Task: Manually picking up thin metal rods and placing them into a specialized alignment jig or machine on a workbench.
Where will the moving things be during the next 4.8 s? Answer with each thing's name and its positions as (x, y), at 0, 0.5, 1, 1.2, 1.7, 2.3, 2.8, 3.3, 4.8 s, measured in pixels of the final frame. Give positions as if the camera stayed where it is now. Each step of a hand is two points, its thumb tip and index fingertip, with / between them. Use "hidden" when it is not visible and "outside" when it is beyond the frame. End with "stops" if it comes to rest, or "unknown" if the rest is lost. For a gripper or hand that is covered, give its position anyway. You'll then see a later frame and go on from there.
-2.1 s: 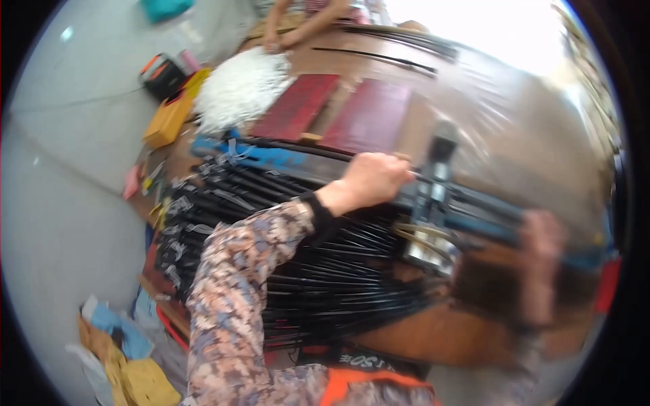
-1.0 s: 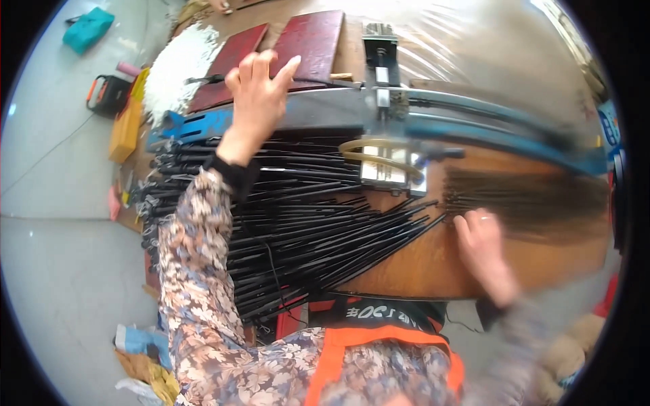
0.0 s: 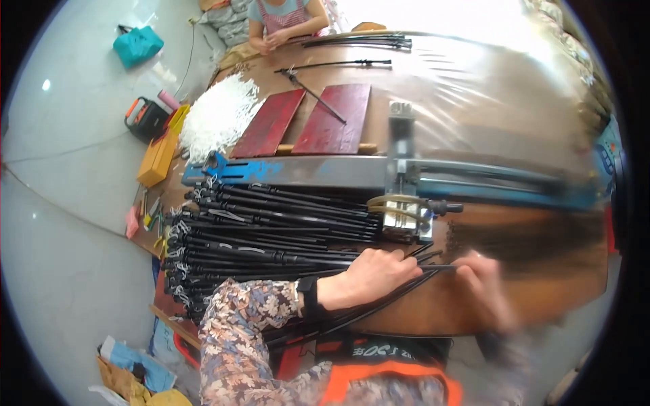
black umbrella shaft: (325, 261) (379, 171) (380, 168) (339, 153) (318, 189) (223, 152) (211, 170) (224, 172) (319, 154)
long thin coil spring: (503, 267) (518, 206) (523, 200) (520, 218) (491, 204) (402, 107) (358, 101) (365, 75) hidden
left hand: (417, 276)/(401, 271) (429, 188)/(451, 175) (439, 187)/(455, 170) (415, 181)/(437, 171) (374, 191)/(400, 175) (237, 146)/(236, 131) (212, 174)/(210, 158) (235, 171)/(234, 157) (372, 157)/(360, 159)
right hand: (457, 270)/(457, 263) (530, 219)/(538, 204) (533, 211)/(532, 202) (508, 216)/(505, 196) (473, 201)/(471, 183) (468, 165)/(464, 147) (400, 144)/(399, 141) (381, 148)/(384, 144) (467, 214)/(470, 196)

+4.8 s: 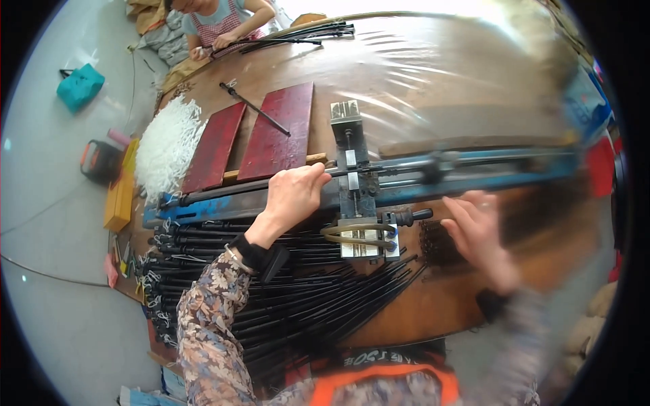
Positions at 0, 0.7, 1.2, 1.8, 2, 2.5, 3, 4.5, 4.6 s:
black umbrella shaft: (269, 184) (240, 164) (272, 77) (272, 77) (272, 77) (272, 77) (272, 77) hidden hidden
black umbrella shaft: hidden hidden (247, 250) (287, 284) (301, 291) (306, 299) (318, 292) (413, 187) (415, 190)
long thin coil spring: hidden hidden hidden (487, 263) (492, 264) (500, 284) (489, 274) (514, 253) (514, 253)
left hand: (329, 176)/(315, 180) (284, 170)/(280, 163) (313, 258)/(302, 251) (370, 292)/(375, 280) (388, 294)/(388, 282) (414, 303)/(414, 298) (419, 300)/(411, 292) (429, 204)/(456, 193) (430, 206)/(458, 195)
right hand: (447, 220)/(449, 200) (432, 277)/(428, 242) (441, 251)/(438, 240) (429, 277)/(433, 273) (438, 279)/(439, 274) (458, 290)/(453, 283) (455, 292)/(439, 268) (499, 236)/(500, 228) (495, 239)/(497, 231)

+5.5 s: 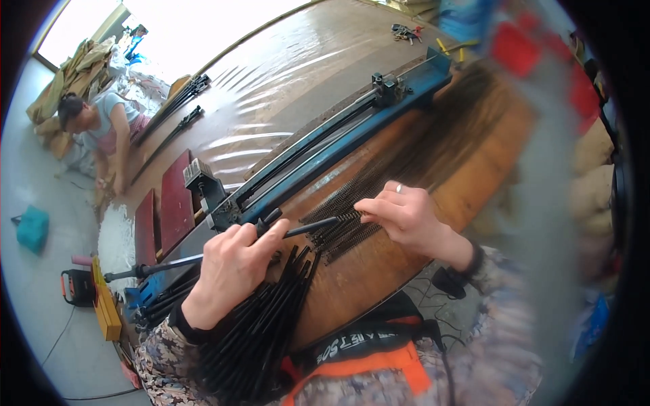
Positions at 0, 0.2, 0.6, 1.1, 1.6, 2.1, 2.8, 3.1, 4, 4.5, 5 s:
black umbrella shaft: (223, 253) (216, 256) (222, 253) (245, 249) (205, 272) (147, 289) (151, 316) (154, 313) (168, 258) (172, 258) (177, 254)
long thin coil spring: (396, 203) (390, 214) (387, 198) (416, 223) (374, 218) (247, 217) (115, 199) (115, 197) hidden hidden hidden
left hand: (268, 245)/(286, 220) (271, 250)/(291, 227) (268, 252)/(277, 227) (279, 253)/(300, 230) (217, 271)/(236, 246) (127, 299)/(121, 295) (130, 317)/(123, 309) (131, 313)/(124, 305) (170, 255)/(167, 251) (185, 237)/(182, 242) (183, 234)/(179, 241)
right hand: (367, 215)/(364, 209) (360, 234)/(358, 225) (370, 216)/(363, 197) (375, 220)/(372, 196) (308, 232)/(303, 190) (259, 226)/(247, 216) (154, 231)/(160, 230) (161, 232)/(163, 231) (313, 112)/(313, 111) (314, 117)/(315, 116) (274, 227)/(257, 211)

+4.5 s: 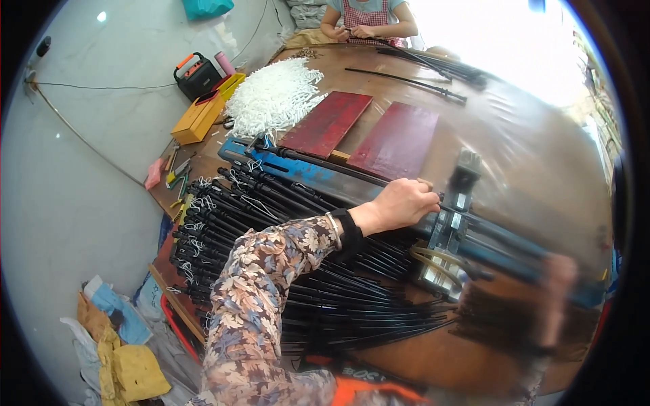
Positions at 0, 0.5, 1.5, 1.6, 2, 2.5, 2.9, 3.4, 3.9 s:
black umbrella shaft: (361, 177) (362, 179) (338, 84) stops
black umbrella shaft: hidden hidden hidden (343, 304) (322, 301) (323, 309) (419, 298) (411, 230) (337, 203)
long thin coil spring: hidden hidden hidden (504, 321) (501, 320) (512, 313) (527, 329) (535, 314) (513, 312)
left hand: (437, 209)/(427, 205) (438, 204)/(425, 201) (399, 278)/(397, 274) (407, 307)/(406, 301) (426, 305)/(422, 292) (438, 315)/(446, 303) (450, 304)/(474, 298) (442, 261)/(484, 257) (396, 245)/(442, 243)
right hand: (552, 261)/(552, 260) (495, 296)/(505, 278) (463, 333)/(461, 325) (465, 318)/(464, 310) (465, 313)/(464, 306) (483, 305)/(482, 295) (488, 317)/(509, 296) (526, 286)/(540, 273) (475, 297)/(498, 274)

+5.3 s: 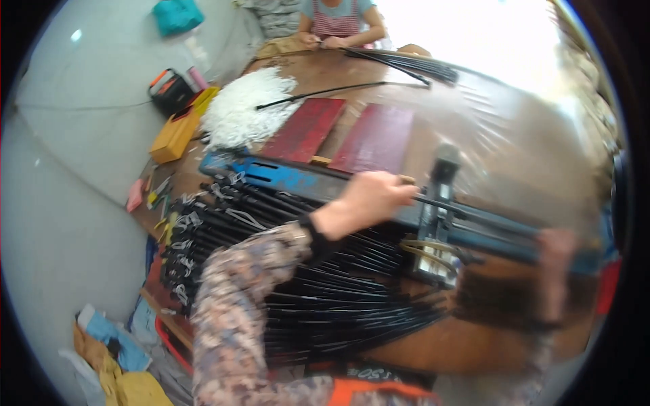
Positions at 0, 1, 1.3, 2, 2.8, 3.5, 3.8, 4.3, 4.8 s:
black umbrella shaft: (350, 180) (350, 177) (358, 184) (348, 140) (348, 140) hidden hidden hidden hidden
black umbrella shaft: hidden hidden hidden hidden (343, 320) (491, 241) (490, 257) (481, 242) (435, 248)
long thin coil spring: hidden hidden hidden hidden (505, 313) (551, 292) (540, 307) (536, 296) (555, 178)
left hand: (402, 199)/(396, 193) (414, 197)/(404, 197) (412, 200)/(404, 201) (385, 270)/(371, 264) (425, 320)/(420, 316) (491, 263)/(514, 255) (491, 270)/(513, 266) (487, 260)/(511, 259) (472, 268)/(480, 253)
right hand: (539, 237)/(542, 237) (505, 259)/(506, 251) (477, 267)/(479, 258) (461, 317)/(461, 311) (462, 314)/(460, 304) (547, 286)/(558, 278) (534, 285)/(553, 273) (518, 295)/(534, 278) (509, 271)/(509, 265)

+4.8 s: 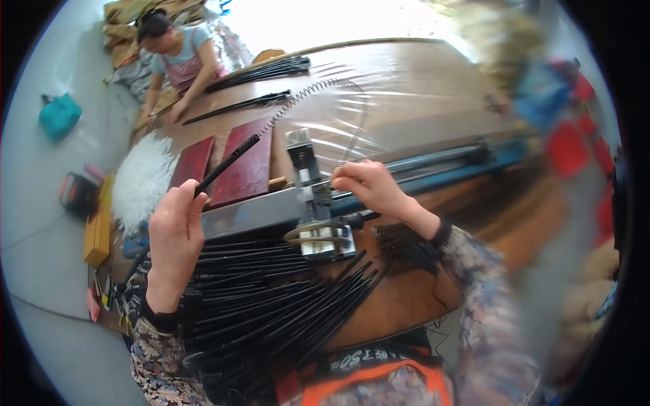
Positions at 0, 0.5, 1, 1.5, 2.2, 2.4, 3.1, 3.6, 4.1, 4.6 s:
black umbrella shaft: (186, 203) (220, 279) (245, 209) (251, 205) (259, 207) (257, 208) (230, 150) hidden hidden hidden
black umbrella shaft: hidden hidden hidden hidden hidden hidden (337, 343) (335, 316) (348, 326) (316, 333)
long thin coil spring: (330, 82) (312, 145) hidden hidden hidden hidden hidden hidden hidden hidden
long thin coil spring: hidden hidden hidden hidden hidden hidden (491, 214) (490, 221) (496, 205) (503, 193)
left hand: (201, 201)/(198, 191) (233, 270)/(227, 258) (329, 184)/(318, 188) (335, 180)/(322, 188) (322, 186)/(311, 194) (320, 183)/(311, 186) (385, 307)/(378, 305) (389, 291)/(388, 281) (410, 281)/(411, 266) (434, 271)/(430, 267)
right hand: (346, 183)/(344, 178) (356, 191)/(360, 189) (479, 126)/(480, 126) (483, 130)/(483, 128) (422, 207)/(418, 195) (420, 200)/(414, 190) (444, 252)/(441, 247) (436, 260)/(433, 247) (453, 234)/(448, 232) (472, 230)/(458, 223)

